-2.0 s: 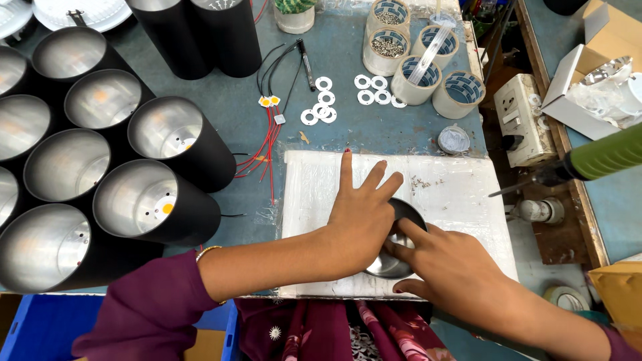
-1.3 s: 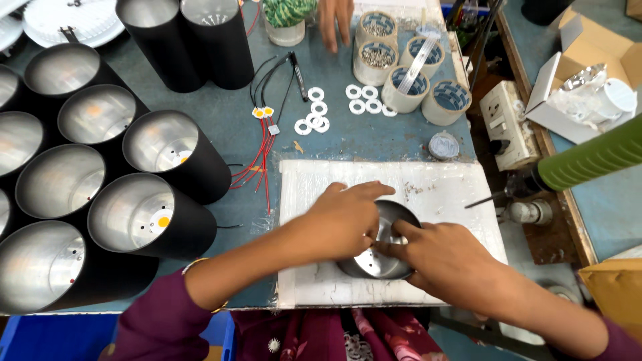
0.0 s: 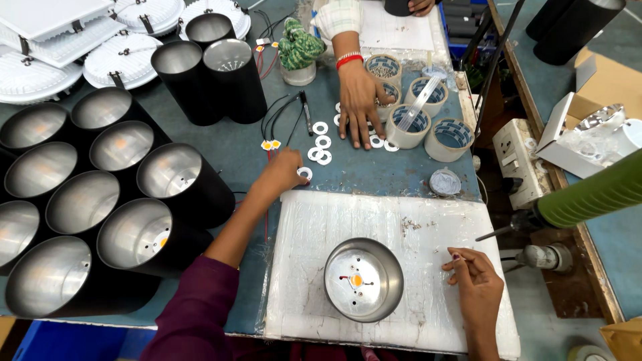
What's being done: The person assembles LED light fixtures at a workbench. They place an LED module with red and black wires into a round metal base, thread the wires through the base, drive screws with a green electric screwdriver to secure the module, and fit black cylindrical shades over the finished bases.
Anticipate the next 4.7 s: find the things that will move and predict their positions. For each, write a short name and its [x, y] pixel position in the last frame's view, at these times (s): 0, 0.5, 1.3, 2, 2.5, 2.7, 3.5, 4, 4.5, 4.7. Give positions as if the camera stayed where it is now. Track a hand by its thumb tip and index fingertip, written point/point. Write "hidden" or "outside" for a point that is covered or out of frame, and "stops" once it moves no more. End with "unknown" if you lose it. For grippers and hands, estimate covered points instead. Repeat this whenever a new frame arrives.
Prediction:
black cylindrical lamp housing: [363, 280] [363, 280] [381, 291] [382, 292] [379, 289] [380, 289] [378, 284] [369, 287] [362, 289] [358, 289]
white plastic ring: [304, 174] [378, 271] hidden hidden hidden hidden hidden hidden hidden hidden
left hand: [307, 183]/[299, 168] [366, 293]/[368, 256] [355, 287]/[366, 271] [354, 288]/[365, 273] [353, 284]/[366, 266] [349, 284]/[363, 266] [354, 278]/[364, 268] [345, 280]/[356, 268] [339, 278]/[350, 271] [338, 280]/[350, 270]
right hand: [456, 257]/[452, 251] [467, 258]/[463, 254] [461, 260]/[457, 253] [458, 260]/[454, 253] [456, 259]/[451, 253] [456, 259]/[451, 251] [449, 252]/[445, 245] [445, 246]/[444, 236] [428, 226]/[429, 218] [437, 227]/[442, 223]

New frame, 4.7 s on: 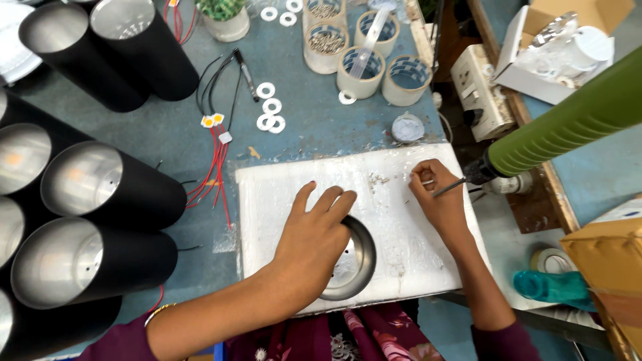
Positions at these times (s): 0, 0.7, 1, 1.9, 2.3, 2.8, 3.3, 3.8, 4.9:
black cylindrical lamp housing: [343, 259] [334, 254] [337, 253] [362, 244] [374, 237] [372, 237] [375, 240] [375, 240] [357, 237]
green electric screwdriver: [557, 128] [557, 128] [557, 128] [555, 179] [492, 249] [446, 225] [445, 229] [455, 222] [548, 157]
left hand: [322, 255]/[333, 242] [318, 246]/[330, 232] [322, 248]/[332, 236] [338, 249]/[345, 240] [342, 242]/[350, 229] [356, 241]/[356, 232] [358, 241]/[358, 230] [357, 247]/[359, 237] [382, 169]/[383, 165]
right hand: [412, 177]/[416, 173] [451, 190]/[450, 187] [443, 186]/[452, 190] [605, 142]/[588, 139] [571, 251]/[556, 235] [472, 213]/[478, 172] [464, 234]/[467, 195] [482, 208]/[473, 187] [555, 123]/[570, 129]

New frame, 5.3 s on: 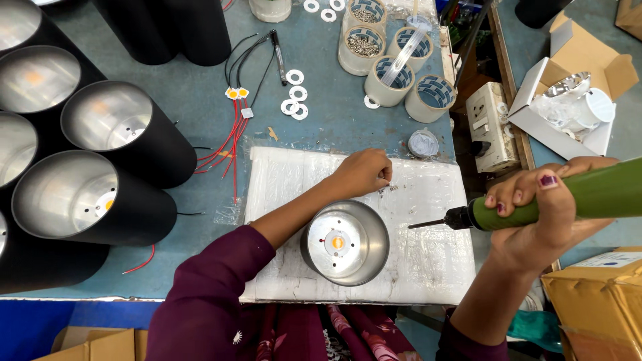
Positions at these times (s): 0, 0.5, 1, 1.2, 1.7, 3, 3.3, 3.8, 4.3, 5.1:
black cylindrical lamp housing: [345, 242] [345, 242] [354, 244] [354, 242] [355, 242] [363, 247] [365, 247] [367, 245] stops
green electric screwdriver: [542, 201] [550, 244] [540, 258] [533, 248] [527, 245] [491, 242] [478, 238] [468, 243] [459, 249] [410, 223]
white plastic ring: [338, 243] [338, 243] [338, 243] [338, 243] [338, 243] hidden hidden hidden hidden [318, 229]
LED module with red and black wires: [338, 243] [338, 243] [338, 243] [338, 243] [338, 243] hidden hidden hidden hidden [324, 230]
left hand: [385, 184]/[382, 180] [366, 144]/[378, 133] [364, 269]/[354, 256] [360, 266]/[350, 255] [364, 268]/[361, 243] [331, 242]/[338, 229] [335, 241]/[342, 230] [333, 242]/[341, 228] [337, 244]/[343, 230] [319, 209]/[347, 194]
right hand: [556, 170]/[565, 177] [624, 236]/[607, 242] [600, 249]/[585, 262] [596, 243]/[578, 259] [591, 238]/[570, 262] [571, 232]/[538, 249] [544, 226]/[531, 210] [520, 232]/[514, 215] [481, 241]/[493, 213] [462, 206]/[449, 196]

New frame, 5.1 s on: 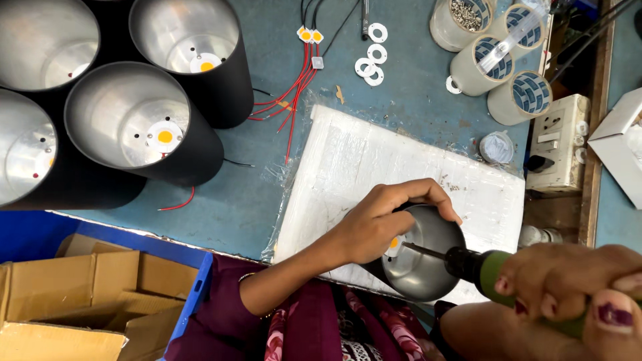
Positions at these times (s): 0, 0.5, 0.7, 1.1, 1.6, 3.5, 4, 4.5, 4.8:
black cylindrical lamp housing: [413, 252] [409, 268] [405, 270] [403, 269] [405, 261] outside outside outside outside
green electric screwdriver: [537, 289] [594, 343] [592, 351] [586, 344] [564, 311] hidden hidden outside outside
white plastic ring: [393, 244] [393, 270] [390, 271] [389, 272] [394, 262] hidden hidden hidden hidden
LED module with red and black wires: [393, 243] [393, 266] [390, 267] [388, 269] [394, 260] hidden hidden hidden hidden
left hand: [404, 226]/[443, 219] [400, 245]/[438, 237] [398, 246]/[435, 237] [395, 247]/[431, 239] [402, 238]/[433, 228] outside outside outside outside
right hand: [630, 302]/[609, 280] [636, 323]/outside [588, 314]/[636, 299] [576, 305]/[619, 291] [520, 267]/[571, 253] unknown

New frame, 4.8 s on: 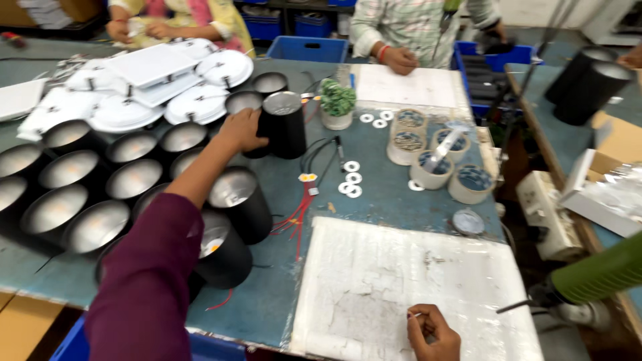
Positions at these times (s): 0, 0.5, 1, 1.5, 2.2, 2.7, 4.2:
black cylindrical lamp housing: [248, 120] [247, 135] [323, 207] [403, 311] [387, 303] stops
LED module with red and black wires: [313, 191] [313, 191] hidden hidden hidden [384, 246] [397, 298]
left hand: [268, 139]/[261, 107] [246, 124]/[245, 114] [311, 244]/[321, 232] [372, 202]/[375, 195] [337, 185]/[335, 177] [371, 221]/[365, 216] [294, 295]/[301, 278]
right hand: [412, 318]/[412, 315] [412, 322]/[412, 320] [371, 334]/[410, 281] [368, 351]/[445, 293] [482, 328]/[485, 299] [392, 278]/[392, 252] [491, 322]/[486, 297]

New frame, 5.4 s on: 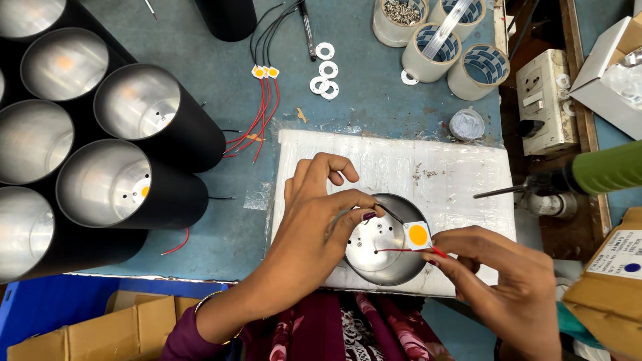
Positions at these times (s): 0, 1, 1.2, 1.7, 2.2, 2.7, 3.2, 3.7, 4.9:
black cylindrical lamp housing: [385, 241] [385, 241] [385, 241] [385, 241] [385, 241] [385, 241] [372, 237] [369, 238] [389, 250]
LED module with red and black wires: [417, 235] [416, 229] [412, 224] [386, 219] [402, 222] [411, 234] [377, 222] [356, 240] [391, 246]
left hand: [366, 219]/[377, 212] [366, 217]/[375, 209] [368, 216]/[375, 209] [363, 217]/[376, 214] [363, 207]/[370, 202] [370, 217]/[379, 209] [345, 222]/[357, 217] [340, 233]/[357, 218] [378, 256]/[391, 240]
right hand: [435, 259]/[436, 247] [430, 260]/[429, 246] [432, 262]/[431, 249] [424, 261]/[423, 249] [409, 249]/[420, 241] [406, 255]/[409, 242] [384, 244]/[389, 226] [397, 246]/[401, 212] [421, 266]/[422, 250]

